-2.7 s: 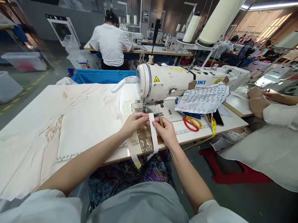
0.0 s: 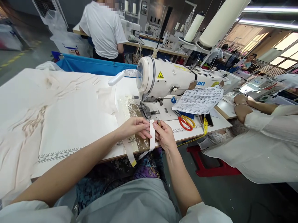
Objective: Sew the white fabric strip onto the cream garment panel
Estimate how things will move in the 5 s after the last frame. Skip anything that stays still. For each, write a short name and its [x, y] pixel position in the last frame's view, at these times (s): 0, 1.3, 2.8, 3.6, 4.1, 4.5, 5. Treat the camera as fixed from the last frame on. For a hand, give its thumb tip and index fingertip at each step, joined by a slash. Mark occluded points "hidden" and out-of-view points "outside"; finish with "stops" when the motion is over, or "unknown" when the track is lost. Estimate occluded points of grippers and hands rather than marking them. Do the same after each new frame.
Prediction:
white fabric strip: [152, 135] [151, 141] [154, 137] stops
wooden-handled awl: [157, 131] [155, 130] [151, 119] [148, 117] [165, 129] [154, 127] [155, 127]
left hand: [154, 125]/[150, 128] [154, 128]/[147, 129] [143, 128]/[144, 126] stops
right hand: [153, 122]/[153, 125] [148, 131]/[151, 127] [150, 122]/[153, 125] [148, 120]/[147, 122] [160, 127]/[158, 126] [152, 125]/[150, 125] [153, 126]/[151, 125]

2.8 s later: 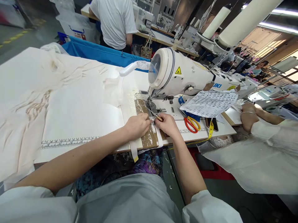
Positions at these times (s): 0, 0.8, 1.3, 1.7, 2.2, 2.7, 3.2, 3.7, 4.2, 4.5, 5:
wooden-handled awl: [158, 117] [154, 114] [171, 128] [160, 125] [160, 124] [156, 120] [157, 120] [181, 112] hidden hidden hidden
small grey marking chalk: hidden hidden hidden hidden hidden hidden hidden hidden [175, 109] [166, 109] [144, 107]
left hand: [149, 125]/[150, 123] [151, 124]/[148, 122] [151, 125]/[149, 122] [151, 125]/[150, 121] [151, 125]/[150, 121] [151, 125]/[150, 120] [151, 125]/[150, 120] [151, 124]/[150, 119] [150, 122]/[150, 119] [129, 106]/[129, 100] [122, 108]/[121, 110]
right hand: [157, 120]/[159, 123] [155, 117]/[153, 119] [167, 126]/[165, 125] [159, 123]/[156, 122] [159, 124]/[157, 123] [158, 121]/[155, 120] [157, 120]/[154, 119] [182, 115]/[179, 111] [174, 110]/[176, 111] [169, 109]/[172, 109] [144, 109]/[144, 114]

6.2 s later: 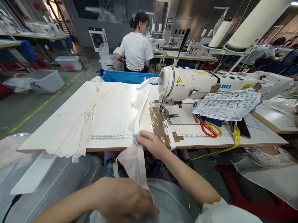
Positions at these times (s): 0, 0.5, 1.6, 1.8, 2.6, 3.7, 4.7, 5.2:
cream garment panel with band: [136, 131] [144, 127] [138, 109] [136, 108] [137, 109] [141, 115] [141, 118] [139, 111]
small grey marking chalk: [136, 138] [187, 194] [143, 116] [143, 116] [145, 119] [148, 123] [148, 124] [145, 118]
left hand: [146, 218]/[152, 212] [140, 119]/[140, 112] [136, 125]/[142, 119] [137, 126]/[141, 119] [136, 126]/[142, 120] [136, 124]/[143, 122] [137, 122]/[142, 120] [136, 125]/[142, 121]
right hand: [135, 136]/[142, 142] [186, 193]/[194, 209] [144, 117]/[143, 115] [144, 117]/[143, 115] [147, 120]/[145, 119] [150, 124]/[148, 124] [150, 126]/[148, 127] [146, 119]/[145, 118]

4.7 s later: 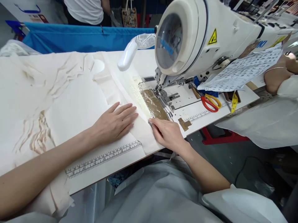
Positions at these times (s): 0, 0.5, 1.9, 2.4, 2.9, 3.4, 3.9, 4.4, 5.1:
cream garment panel with band: [137, 116] [130, 105] [132, 108] [133, 108] [131, 107] stops
small grey marking chalk: [150, 122] [142, 113] [144, 118] [152, 124] [146, 120] [154, 127] [153, 126] [152, 126] [158, 129]
left hand: [134, 125]/[139, 116] [134, 129]/[139, 118] [135, 131]/[143, 121] [135, 129]/[141, 120] [138, 134]/[144, 123] [138, 134]/[143, 124] [138, 139]/[148, 129] [138, 139]/[148, 128] [137, 140]/[150, 130]
right hand: [155, 126]/[150, 125] [145, 115]/[141, 113] [147, 119]/[143, 118] [156, 126]/[151, 125] [150, 122]/[146, 121] [157, 128]/[153, 129] [157, 128]/[152, 126] [156, 128]/[151, 126] [162, 130]/[156, 128]

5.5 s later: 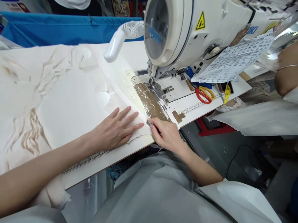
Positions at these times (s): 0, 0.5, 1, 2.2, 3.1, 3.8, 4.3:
cream garment panel with band: [122, 102] [121, 98] [117, 102] [124, 106] [126, 108] stops
small grey marking chalk: [149, 123] [153, 126] [147, 121] [154, 124] [152, 124] [152, 123] [159, 127]
left hand: [132, 133]/[144, 124] [130, 130]/[140, 121] [132, 135]/[139, 122] [143, 142]/[147, 127] [145, 137]/[148, 126] [145, 139]/[149, 127] [144, 139]/[148, 127]
right hand: [152, 125]/[147, 123] [158, 129]/[153, 128] [151, 123]/[146, 122] [159, 127]/[154, 124] [158, 127]/[153, 127] [157, 126]/[152, 126] [162, 129]/[157, 126]

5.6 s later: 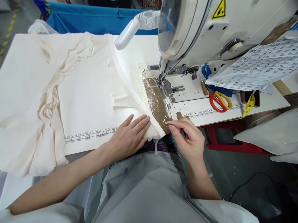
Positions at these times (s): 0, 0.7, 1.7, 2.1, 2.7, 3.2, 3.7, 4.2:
cream garment panel with band: [132, 98] [129, 95] [130, 95] [133, 97] [129, 95] [126, 88] stops
small grey marking chalk: [167, 124] [154, 116] [157, 124] [153, 124] [156, 128] [149, 116] [148, 115] [159, 122]
left hand: [147, 136]/[151, 123] [145, 135]/[148, 122] [144, 133]/[148, 123] [145, 138]/[150, 127] [143, 133]/[148, 123] stops
right hand: [172, 126]/[167, 125] [154, 121]/[153, 113] [160, 127]/[156, 124] [157, 127]/[152, 124] [160, 130]/[155, 129] [153, 119]/[148, 117] [150, 118]/[146, 116] [161, 124]/[157, 123]

